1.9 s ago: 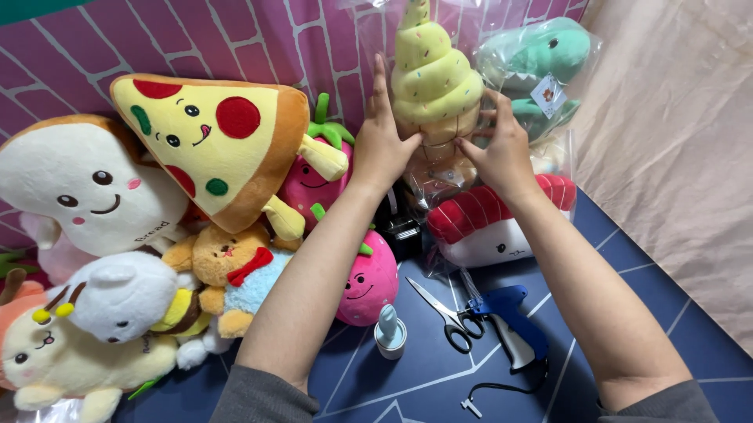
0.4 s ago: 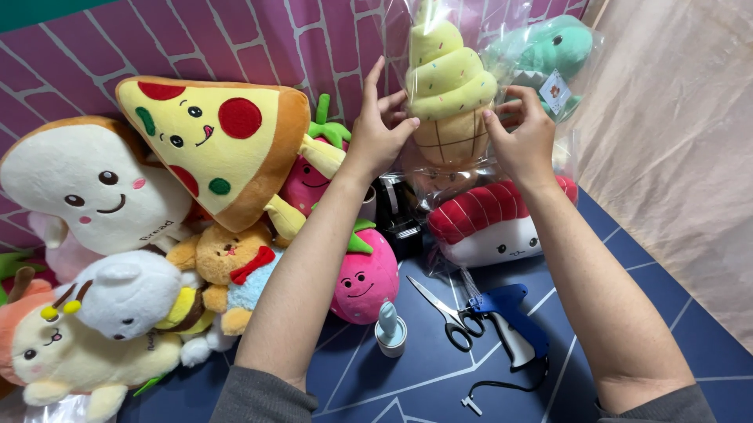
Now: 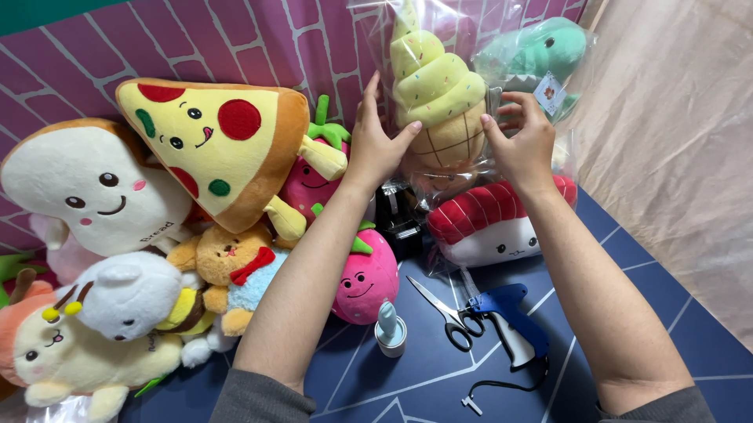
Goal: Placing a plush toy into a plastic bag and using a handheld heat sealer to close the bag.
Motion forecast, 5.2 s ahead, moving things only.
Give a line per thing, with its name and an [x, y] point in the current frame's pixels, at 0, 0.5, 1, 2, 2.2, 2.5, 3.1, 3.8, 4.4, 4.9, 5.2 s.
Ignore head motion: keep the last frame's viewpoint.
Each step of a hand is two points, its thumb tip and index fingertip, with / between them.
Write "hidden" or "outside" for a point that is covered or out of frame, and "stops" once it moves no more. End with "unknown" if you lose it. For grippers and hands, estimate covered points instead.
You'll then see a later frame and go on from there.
bagged yellow ice cream plush: [438, 94] [427, 102] [435, 95] [454, 110] [450, 119] [450, 126] [457, 88] [449, 90] [442, 93] [441, 96] [432, 100]
bagged green dinosaur plush: [537, 66] [537, 66] [537, 66] [537, 66] [537, 66] [537, 66] [537, 66] [537, 66] [541, 76] [534, 77] [533, 82]
left hand: [417, 124]/[376, 72] [413, 117]/[374, 82] [420, 119]/[381, 69] [441, 135]/[412, 96] [433, 129]/[391, 97] [429, 120]/[381, 112] [424, 108]/[398, 63] [413, 114]/[401, 100] [412, 117]/[394, 105] [417, 118]/[395, 109] [403, 109]/[367, 95]
right hand: [484, 116]/[499, 99] [467, 127]/[477, 117] [476, 122]/[484, 122] [501, 127]/[505, 124] [503, 126]/[511, 123] [505, 128]/[515, 120] [481, 133]/[497, 118] [487, 129]/[510, 112] [553, 96]/[586, 78] [538, 102]/[569, 80] [570, 93]/[593, 82]

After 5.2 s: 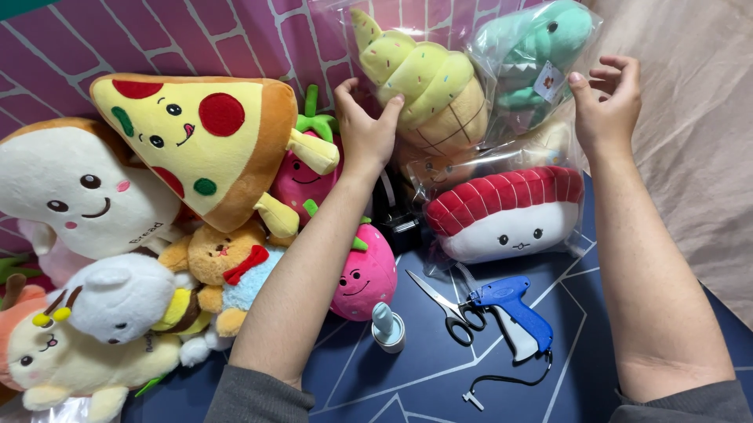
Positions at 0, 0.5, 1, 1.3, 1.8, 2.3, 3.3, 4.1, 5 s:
bagged yellow ice cream plush: [427, 87] [443, 96] [621, 59] outside [664, 288] [632, 282] [633, 293] [737, 296] [699, 106]
bagged red and white sushi plush: [504, 214] [504, 214] [504, 214] [504, 214] [504, 214] [490, 222] [498, 228] [527, 241] [534, 272]
left hand: [397, 98]/[358, 83] [416, 100]/[387, 71] [534, 92]/[479, 31] [670, 164]/[606, 110] [570, 218]/[537, 188] [517, 230]/[499, 210] [471, 230]/[425, 213] [480, 257]/[466, 215] [455, 284]/[464, 248]
right hand: [575, 75]/[600, 61] [493, 110]/[504, 86] [642, 61]/[670, 16] [725, 135]/[721, 138] [692, 206]/[689, 202] [688, 210]/[676, 208] [666, 235]/[658, 238] outside outside

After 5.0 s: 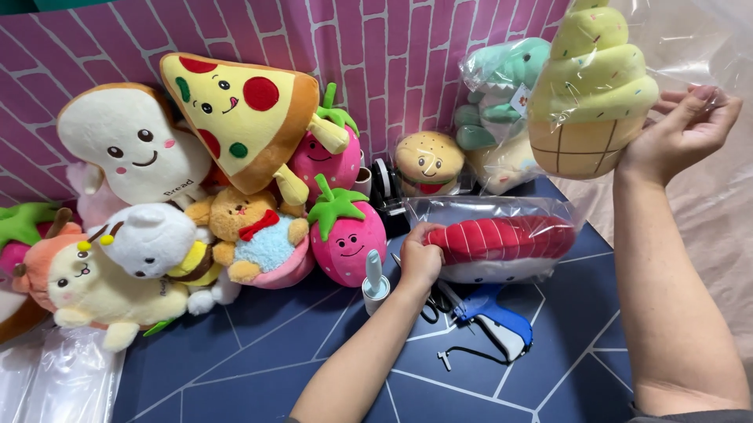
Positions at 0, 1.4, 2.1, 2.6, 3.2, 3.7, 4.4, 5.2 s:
bagged yellow ice cream plush: [588, 94] [505, 184] [497, 168] [487, 175] [487, 175] [487, 175] [455, 196] [448, 181]
bagged red and white sushi plush: [500, 247] [501, 259] [498, 246] [519, 233] [524, 236] [521, 237] stops
left hand: [435, 260]/[446, 232] [434, 273]/[436, 234] [449, 261]/[431, 227] [477, 244]/[456, 219] [491, 255]/[444, 211] [426, 230]/[427, 223] [411, 229]/[423, 220] [409, 192]/[401, 168]
right hand: [714, 90]/[692, 95] [527, 214]/[528, 187] [530, 202]/[536, 187] [571, 230]/[592, 214] [546, 247]/[594, 218] [548, 249]/[593, 218] [619, 172]/[628, 172] [495, 135]/[521, 117]

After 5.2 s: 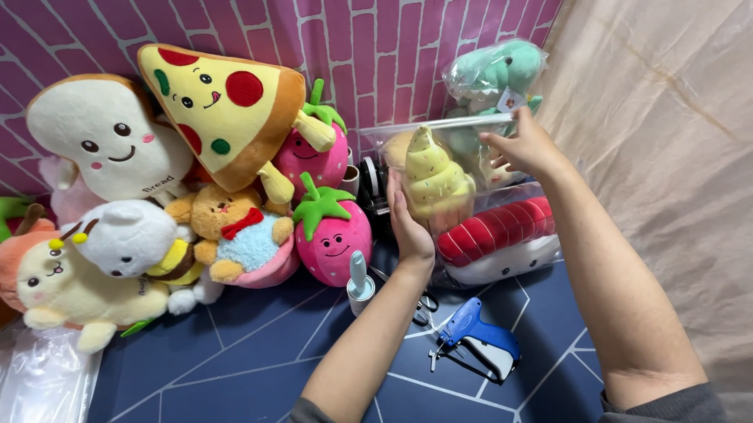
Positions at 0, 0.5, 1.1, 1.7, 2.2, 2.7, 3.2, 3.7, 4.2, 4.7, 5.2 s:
bagged red and white sushi plush: [499, 240] [499, 240] [499, 240] [558, 237] [530, 211] [523, 205] [524, 204] [524, 195] stops
left hand: [397, 192]/[390, 167] [386, 176]/[378, 156] [424, 251]/[418, 226] [521, 279]/[493, 236] [504, 253]/[481, 204] [450, 263]/[433, 241] [426, 254]/[400, 229] [425, 245]/[400, 224] [426, 283]/[421, 262] [264, 372]/[277, 370] [253, 365]/[265, 366]
right hand: [484, 135]/[510, 118] [491, 150]/[527, 145] [585, 233]/[597, 227] [601, 238]/[620, 225] [553, 215]/[590, 213] [554, 208]/[580, 212] [524, 236]/[581, 208] [523, 228]/[574, 196] [544, 251]/[588, 224] [479, 321]/[480, 308] [401, 252]/[396, 253]

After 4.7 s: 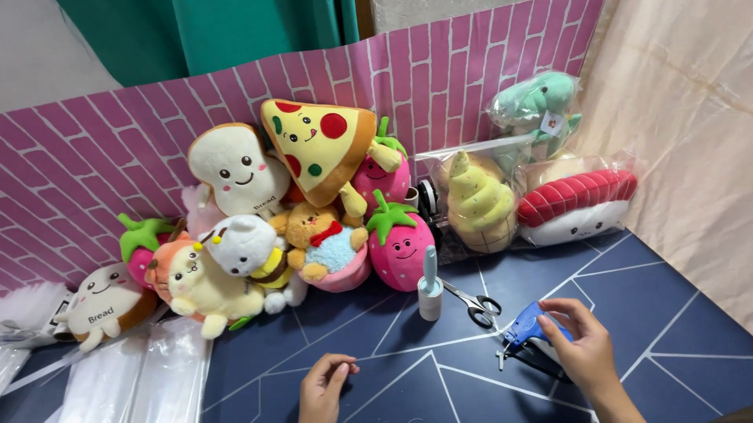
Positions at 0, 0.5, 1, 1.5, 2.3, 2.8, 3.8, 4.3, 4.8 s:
lint roller with light blue handle: [429, 288] [429, 288] [429, 288] [429, 288] [425, 285] [423, 285] [271, 327] [263, 325] [250, 325]
left hand: [344, 363]/[355, 363] [332, 362]/[342, 364] [341, 316]/[321, 290] [331, 297]/[305, 282] [403, 324]/[394, 298] [372, 319]/[373, 307] [287, 357]/[262, 318] [282, 354]/[241, 319] [273, 353]/[230, 324]
right hand: [542, 318]/[543, 306] [461, 258]/[456, 260] [422, 260]/[425, 250] [403, 264]/[406, 256] [443, 290]/[425, 286] [440, 309]/[428, 286] [286, 356]/[282, 324] [412, 293]/[410, 293] [440, 253]/[450, 253]

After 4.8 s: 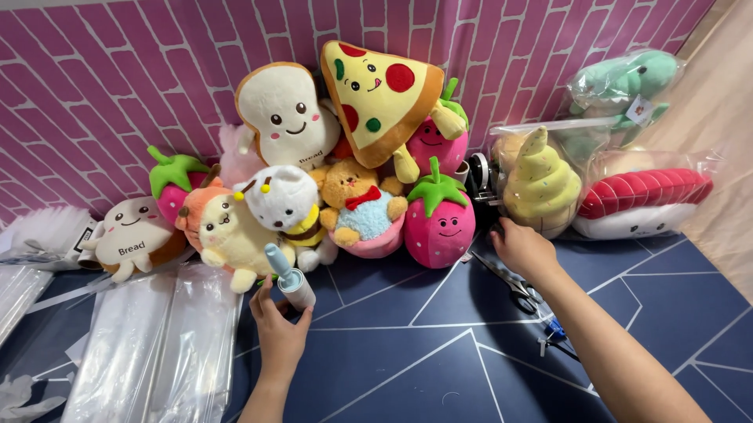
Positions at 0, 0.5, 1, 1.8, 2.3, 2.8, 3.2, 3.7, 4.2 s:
bagged yellow ice cream plush: [540, 186] [540, 186] [540, 186] [540, 186] [540, 186] [540, 186] [540, 186] [540, 186] [530, 211]
black tape dispenser: [481, 188] [484, 192] [484, 192] [486, 201] [485, 211] [488, 239] stops
left hand: [310, 311]/[270, 276] [309, 312]/[273, 278] [309, 312]/[275, 279] [310, 311]/[277, 280] [309, 310]/[277, 280] [309, 311]/[277, 281] [308, 316]/[270, 286] [288, 346]/[262, 325] [293, 349]/[273, 327]
right hand: [493, 232]/[501, 234] [485, 225]/[508, 215] [477, 212]/[507, 208] [475, 221]/[505, 224] [474, 232]/[503, 241] [475, 252]/[505, 259] [531, 240]/[535, 242] [563, 201]/[574, 188] [578, 182]/[578, 194]

